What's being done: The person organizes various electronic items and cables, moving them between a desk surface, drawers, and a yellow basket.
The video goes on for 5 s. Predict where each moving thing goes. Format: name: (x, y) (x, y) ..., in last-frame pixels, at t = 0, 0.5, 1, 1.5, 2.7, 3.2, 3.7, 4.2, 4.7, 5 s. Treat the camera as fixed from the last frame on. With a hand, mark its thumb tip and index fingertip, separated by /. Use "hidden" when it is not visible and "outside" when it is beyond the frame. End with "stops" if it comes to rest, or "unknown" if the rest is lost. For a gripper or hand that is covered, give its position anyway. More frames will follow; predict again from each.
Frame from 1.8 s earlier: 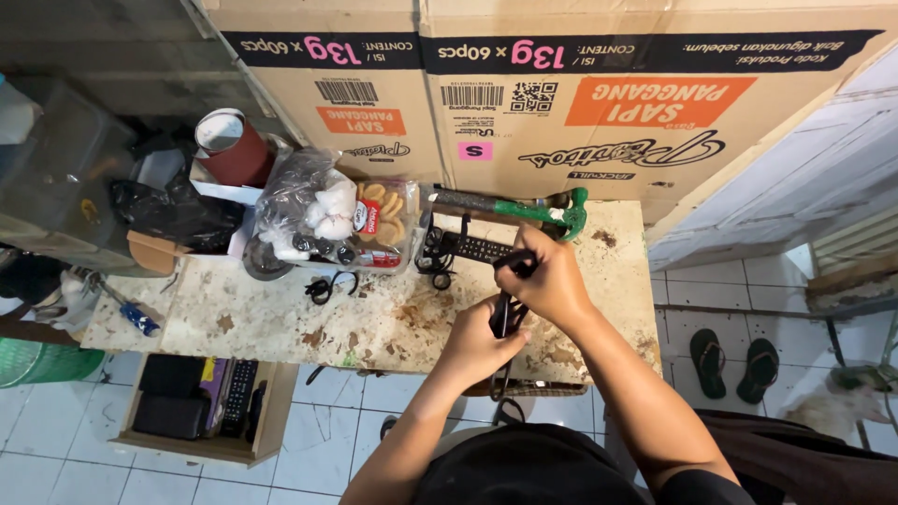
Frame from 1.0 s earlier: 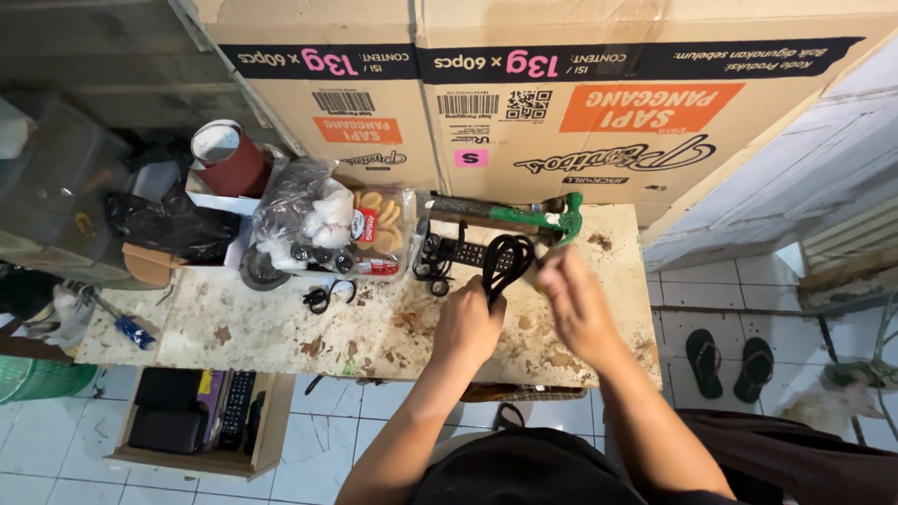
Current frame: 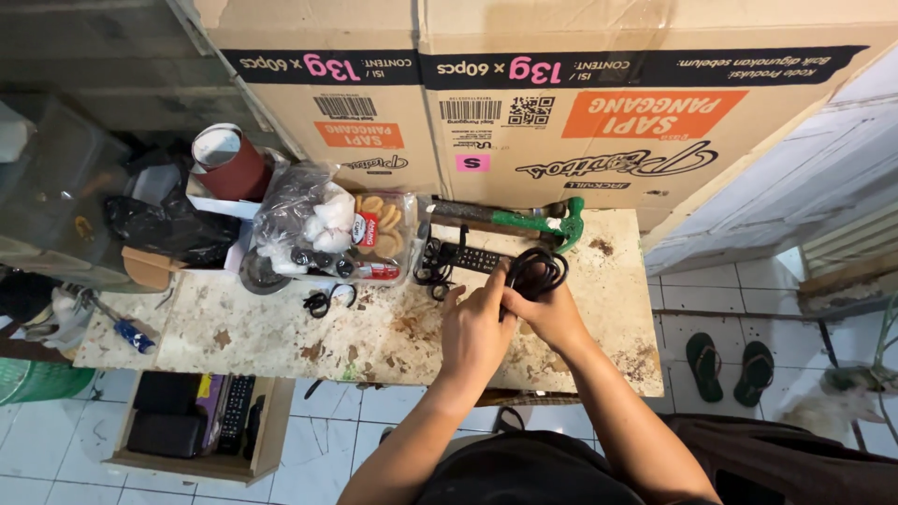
black coiled power cable: (530, 278) (519, 274) (513, 272) (470, 276) outside outside outside (75, 487) (185, 379) hidden
left hand: (509, 313)/(502, 261) (511, 301)/(490, 244) (517, 294)/(497, 243) (454, 274)/(485, 277) outside outside outside (40, 482)/(87, 462) (174, 356)/(184, 371) (163, 346)/(181, 342)
right hand: (502, 288)/(511, 282) (511, 297)/(508, 281) (514, 289)/(514, 279) (476, 286)/(483, 281) outside outside outside (65, 489)/(89, 422) (198, 384)/(209, 374) (205, 344)/(215, 338)

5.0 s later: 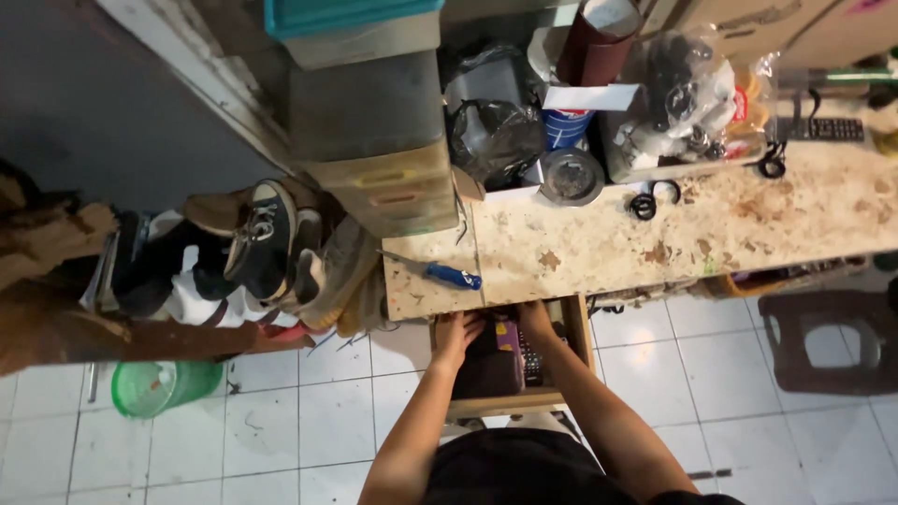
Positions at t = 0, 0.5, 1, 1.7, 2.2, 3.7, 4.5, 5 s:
blue-handled screwdriver: (436, 271) (436, 271) (433, 272) (454, 312) (553, 380) (558, 349) stops
small yellow bottle: (895, 141) (895, 141) (895, 141) (895, 141) (895, 141) (895, 141) (895, 141) outside
left hand: (461, 298)/(464, 295) (474, 313)/(473, 302) (441, 323)/(446, 316) (467, 316)/(463, 312) (559, 378)/(555, 382) (646, 384)/(644, 378) (891, 237)/(889, 218) outside
right hand: (509, 289)/(506, 283) (503, 306)/(506, 296) (460, 291)/(457, 267) (475, 342)/(480, 321) (552, 401)/(564, 386) (666, 415)/(659, 400) outside outside

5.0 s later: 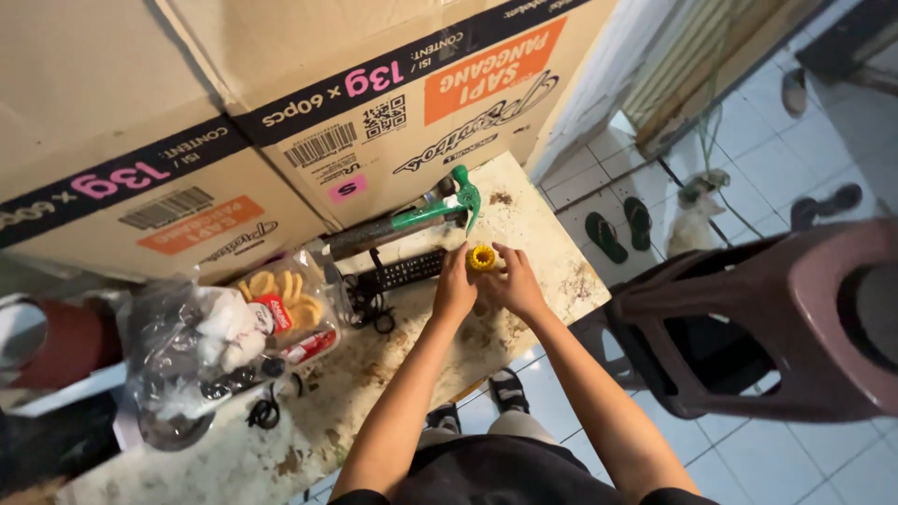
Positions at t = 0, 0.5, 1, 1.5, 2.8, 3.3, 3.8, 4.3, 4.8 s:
small yellow bottle: (483, 258) (482, 278) (491, 328) (407, 501) outside outside outside outside hidden
left hand: (474, 279)/(465, 244) (487, 293)/(471, 266) (503, 345)/(481, 327) outside outside outside outside outside outside
right hand: (484, 277)/(495, 243) (496, 289)/(497, 265) (508, 347)/(503, 320) outside outside outside outside outside outside

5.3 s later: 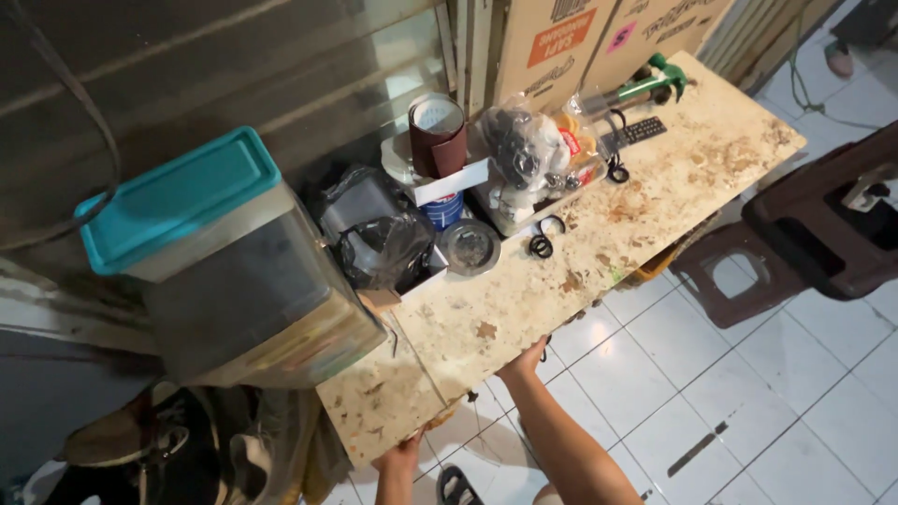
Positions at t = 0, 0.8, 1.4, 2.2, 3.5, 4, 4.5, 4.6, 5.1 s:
yellow-lined wicker basket: (665, 258) (665, 258) (665, 258) (665, 258) (678, 253) (693, 247) (709, 264) (721, 272) (803, 305)
left hand: (360, 423)/(384, 397) (574, 442)/(583, 443) (677, 386)/(676, 389) (659, 269)/(647, 274) (666, 257)/(654, 282) (634, 244)/(623, 251) (699, 305)/(690, 298) (718, 319)/(707, 313) (839, 367)/(820, 374)
right hand: (546, 317)/(512, 296) (671, 430)/(648, 429) (768, 341)/(745, 344) (735, 204)/(728, 207) (693, 195)/(692, 200) (707, 188)/(704, 192) (760, 213)/(754, 210) (770, 226)/(763, 221) (893, 282)/(875, 269)

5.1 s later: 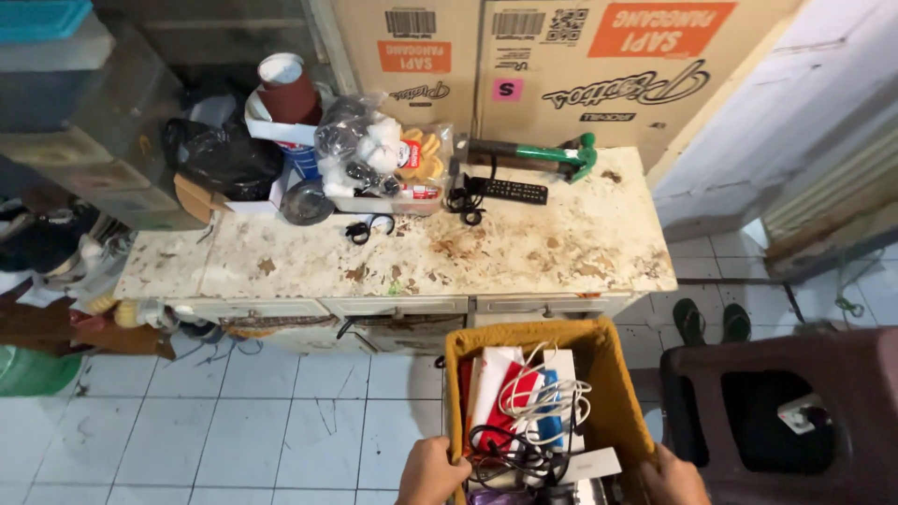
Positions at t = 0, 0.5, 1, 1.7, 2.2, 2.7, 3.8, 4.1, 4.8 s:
yellow-lined wicker basket: (544, 418) (596, 346) (619, 252) (627, 233) stops
white cable: (544, 397) (544, 397) (544, 397) (544, 397) (544, 397) (613, 190) (630, 169) (588, 180) (545, 146)
left hand: (463, 461)/(452, 459) (504, 375)/(485, 375) (538, 273)/(519, 275) (548, 246)/(520, 237) (613, 236)/(612, 231) (604, 212)/(603, 213) (625, 167)/(632, 184) (595, 180)/(602, 201) (514, 196)/(530, 199)
right hand: (638, 455)/(644, 436) (715, 389)/(717, 372) (727, 282)/(730, 273) (731, 243)/(746, 236) (643, 257)/(640, 242) (631, 212)/(627, 203) (701, 125)/(702, 105) (633, 222)/(609, 187) (637, 147)/(641, 150)

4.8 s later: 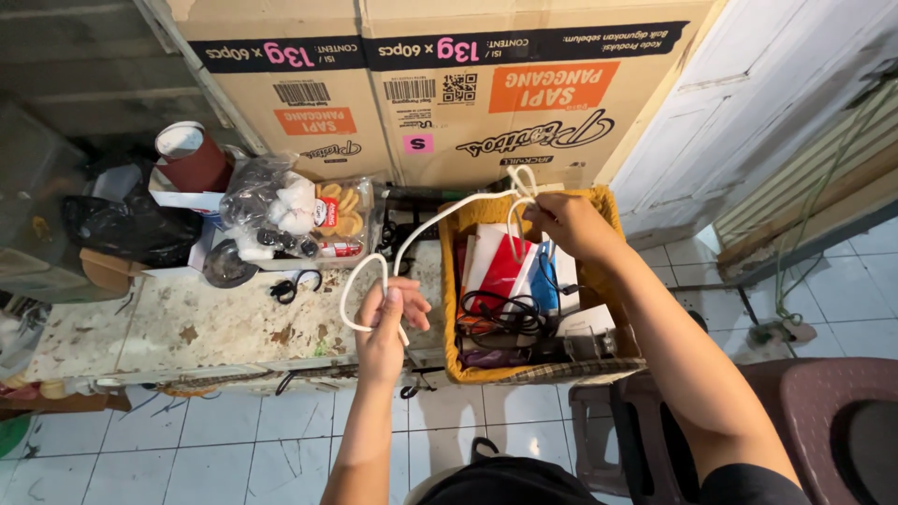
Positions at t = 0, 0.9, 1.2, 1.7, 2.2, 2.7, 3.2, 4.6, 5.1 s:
white cable: (442, 217) (325, 287) (316, 297) (332, 291) (317, 290) (315, 304) stops
red and white packet: (501, 268) (501, 268) (501, 268) (501, 268) (501, 268) (501, 268) (506, 252) (514, 253) (543, 252)
left hand: (391, 290)/(414, 287) (297, 351)/(308, 351) (290, 349)/(292, 356) (303, 337)/(301, 344) (292, 326)/(286, 325) (366, 328)/(358, 336) (500, 275)/(487, 244) (495, 233)/(495, 228) (511, 228)/(510, 217)
right hand: (530, 218)/(536, 218) (346, 296)/(345, 285) (334, 306)/(339, 299) (351, 301)/(355, 291) (336, 310)/(331, 301) (369, 331)/(364, 308) (500, 289)/(502, 267) (534, 227)/(511, 233) (545, 243)/(539, 233)

